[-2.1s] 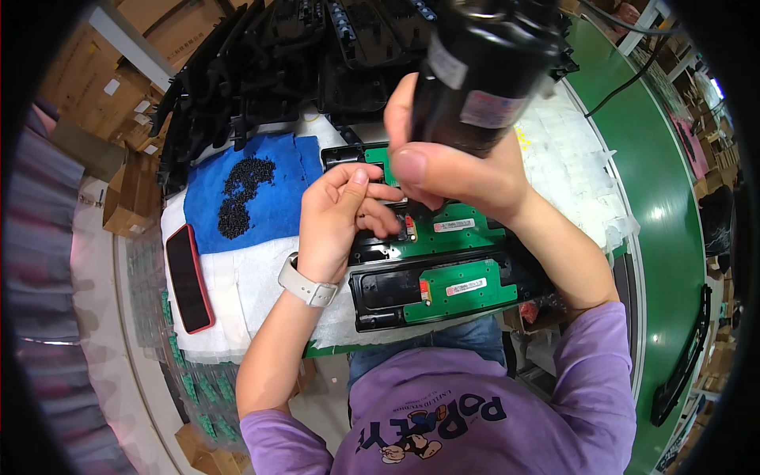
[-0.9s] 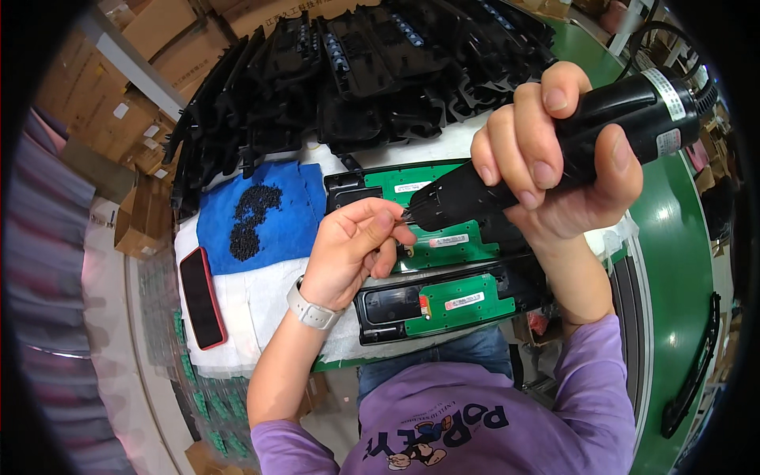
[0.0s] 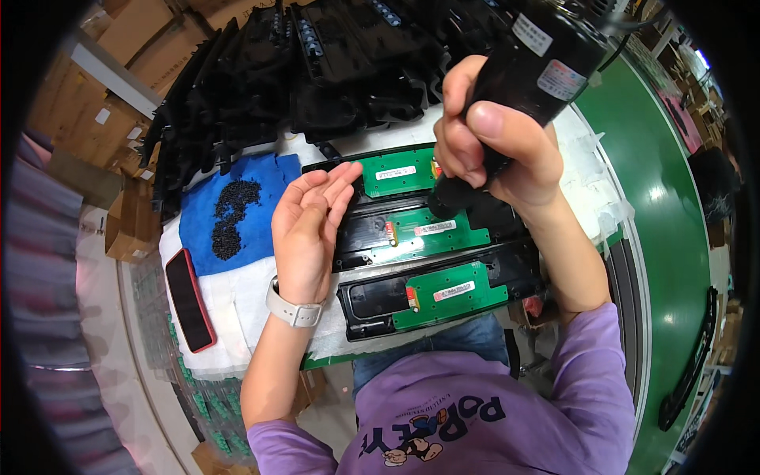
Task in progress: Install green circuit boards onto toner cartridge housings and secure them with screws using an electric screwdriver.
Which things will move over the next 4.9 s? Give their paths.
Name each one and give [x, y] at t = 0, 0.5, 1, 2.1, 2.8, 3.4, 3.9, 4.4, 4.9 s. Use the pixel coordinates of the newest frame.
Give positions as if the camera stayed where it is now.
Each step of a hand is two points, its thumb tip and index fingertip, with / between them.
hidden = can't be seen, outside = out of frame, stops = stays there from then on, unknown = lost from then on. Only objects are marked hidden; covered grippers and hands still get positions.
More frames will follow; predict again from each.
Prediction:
black electric screwdriver: [517, 101] [468, 100] [508, 94] [546, 129] [495, 88] [563, 126] [553, 151] [541, 138] [532, 116]
left hand: [320, 186]/[329, 171] [335, 187]/[347, 191] [368, 199]/[371, 203] [385, 216]/[385, 206] [347, 196]/[366, 193] [381, 206]/[385, 203] [396, 233]/[393, 228] [411, 250]/[415, 237] [353, 201]/[363, 191]
right hand: [474, 107]/[449, 100] [398, 150]/[409, 149] [475, 139]/[437, 109] [616, 75]/[559, 48] [444, 99]/[452, 116] [619, 103]/[547, 73] [639, 129]/[567, 87] [589, 70]/[532, 60] [483, 148]/[465, 128]

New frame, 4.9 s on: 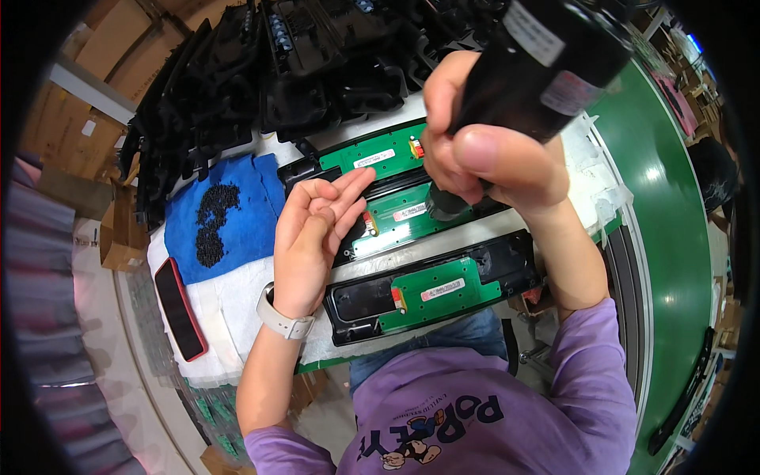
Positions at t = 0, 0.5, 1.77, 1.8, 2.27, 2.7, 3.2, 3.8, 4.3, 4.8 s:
black electric screwdriver: [517, 95] [502, 125] [578, 120] [576, 128] [547, 176] [538, 160] [558, 145] [554, 151] [592, 113] [567, 126]
left hand: [329, 200]/[339, 189] [319, 187]/[337, 194] [331, 193]/[342, 182] [320, 188]/[334, 178] [329, 192]/[341, 186] [336, 190]/[353, 203] [370, 213]/[373, 218] [380, 230]/[378, 226] [402, 261]/[386, 209] [393, 252]/[386, 217]
right hand: [457, 136]/[439, 114] [418, 203]/[423, 161] [548, 156]/[510, 124] [521, 185]/[502, 146] [454, 250]/[453, 187] [448, 257]/[442, 195] [660, 117]/[598, 73] [653, 128]/[583, 76] [568, 144]/[530, 118] [497, 173]/[504, 151]

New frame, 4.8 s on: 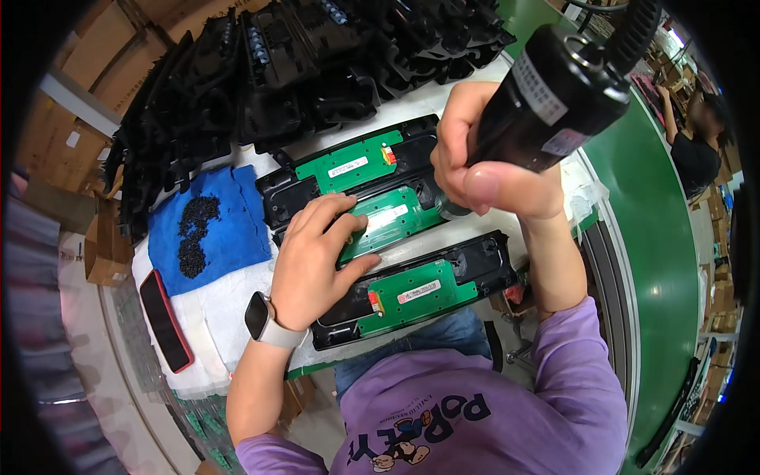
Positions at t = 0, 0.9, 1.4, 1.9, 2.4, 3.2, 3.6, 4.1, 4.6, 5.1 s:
black electric screwdriver: [528, 125] [556, 149] [546, 138] [518, 143] [480, 142] [445, 180] [430, 221] [490, 149] [493, 140] [479, 158]
black housing with green circuit board: [382, 222] [348, 249] stops
small black screws: hidden [204, 210] [221, 201] [331, 222] [353, 242] hidden hidden hidden [334, 227] [339, 239]
left hand: [368, 258]/[360, 224] [207, 212]/[200, 210] [205, 188]/[218, 179] [325, 220]/[334, 219] [348, 248]/[354, 240] [284, 197]/[303, 191] [302, 199]/[325, 211] [294, 203]/[302, 195] [325, 218]/[331, 236] [339, 233]/[338, 249]
right hand: [460, 174]/[467, 153] [589, 192]/[533, 128] [576, 148]/[522, 107] [679, 142]/[538, 31] [615, 116]/[462, 46] [373, 261]/[365, 210] [349, 321]/[354, 260] [617, 144]/[511, 81] [620, 113]/[526, 54] [608, 125]/[505, 68]

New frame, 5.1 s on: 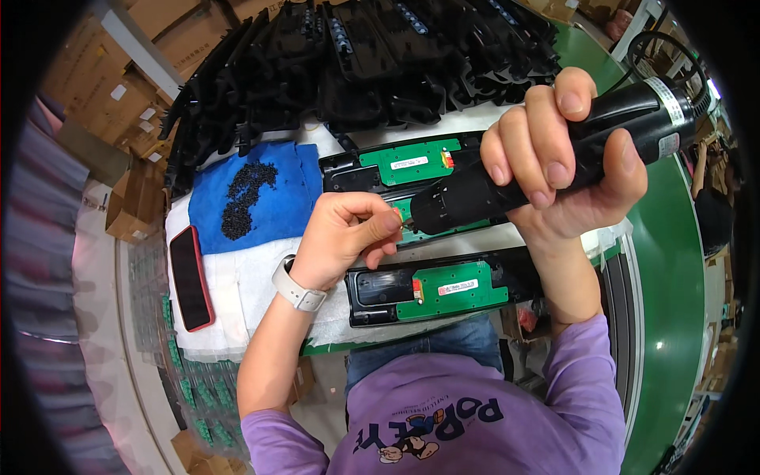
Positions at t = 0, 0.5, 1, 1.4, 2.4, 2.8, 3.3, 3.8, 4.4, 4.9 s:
black electric screwdriver: [552, 158] [555, 160] [532, 134] [501, 117] [481, 133] [544, 132] [538, 136] [505, 128] [453, 160] [463, 146]
small black screws: [400, 222] [400, 215] hidden hidden hidden [391, 199] [405, 213] hidden hidden hidden
left hand: [402, 216]/[397, 232] [398, 216]/[393, 222] [371, 179]/[384, 182] [349, 175]/[359, 170] [368, 196]/[376, 192] [381, 193]/[392, 192] [400, 218]/[401, 208] [356, 172]/[371, 169] [347, 169]/[356, 168] [357, 179]/[367, 178]
right hand: [635, 148]/[577, 101] [638, 145]/[582, 99] [580, 75]/[538, 66] [450, 127]/[437, 119] [403, 188]/[415, 160] [607, 97]/[551, 70] [597, 90]/[540, 67] [505, 85]/[446, 85] [350, 244]/[368, 207] [376, 220]/[378, 184]

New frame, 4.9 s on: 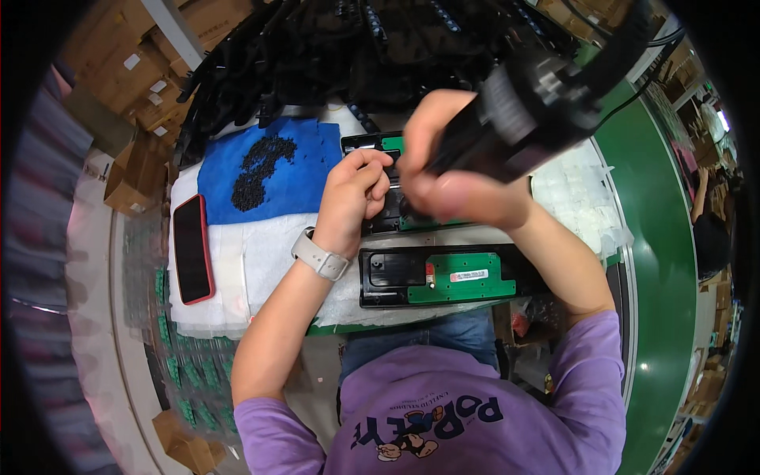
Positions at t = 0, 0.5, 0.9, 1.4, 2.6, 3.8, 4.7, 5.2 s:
black electric screwdriver: [493, 137] [581, 127] [598, 196] [597, 205] stops
black housing with green circuit board: [410, 217] [410, 217] [410, 217] [458, 191] [437, 149] stops
black housing with green circuit board: [455, 275] [455, 275] [455, 275] [455, 275] [453, 218] [453, 202] stops
black housing with empty button holes: hidden hidden hidden hidden hidden [476, 1] [449, 236] [462, 258]
left hand: [379, 160]/[390, 160] [412, 179]/[420, 175] [383, 159]/[392, 156] [344, 142]/[354, 137] [298, 134]/[307, 126] [333, 139]/[338, 133] [298, 126]/[303, 117] [299, 136]/[304, 127]
right hand: [419, 188]/[420, 156] [643, 106]/[601, 70] [581, 193]/[597, 177] [495, 227]/[472, 187] [469, 250]/[458, 206] [478, 4]/[489, 4] [537, 266]/[545, 268] [552, 275]/[559, 274]

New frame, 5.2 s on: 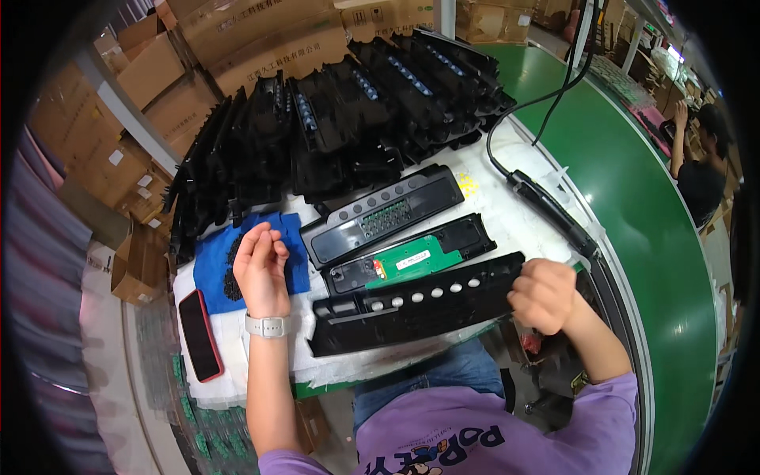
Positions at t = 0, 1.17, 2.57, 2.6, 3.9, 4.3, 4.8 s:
black electric screwdriver: [555, 214] [555, 214] [555, 214] [555, 214] [455, 145] [371, 162] [373, 169]
black housing with blue-gray buttons: hidden [422, 79] [416, 305] stops
left hand: [264, 231]/[267, 223] [277, 229]/[283, 222] [253, 228]/[256, 219] [255, 229]/[258, 219] [319, 241]/[324, 228] [341, 258]/[349, 251] [339, 259]/[343, 248]
right hand: [512, 298]/[515, 296] [396, 74]/[408, 67] [451, 329]/[445, 324] [450, 328]/[443, 322] [540, 82]/[427, 54] [453, 94]/[380, 95] [425, 89]/[369, 97]

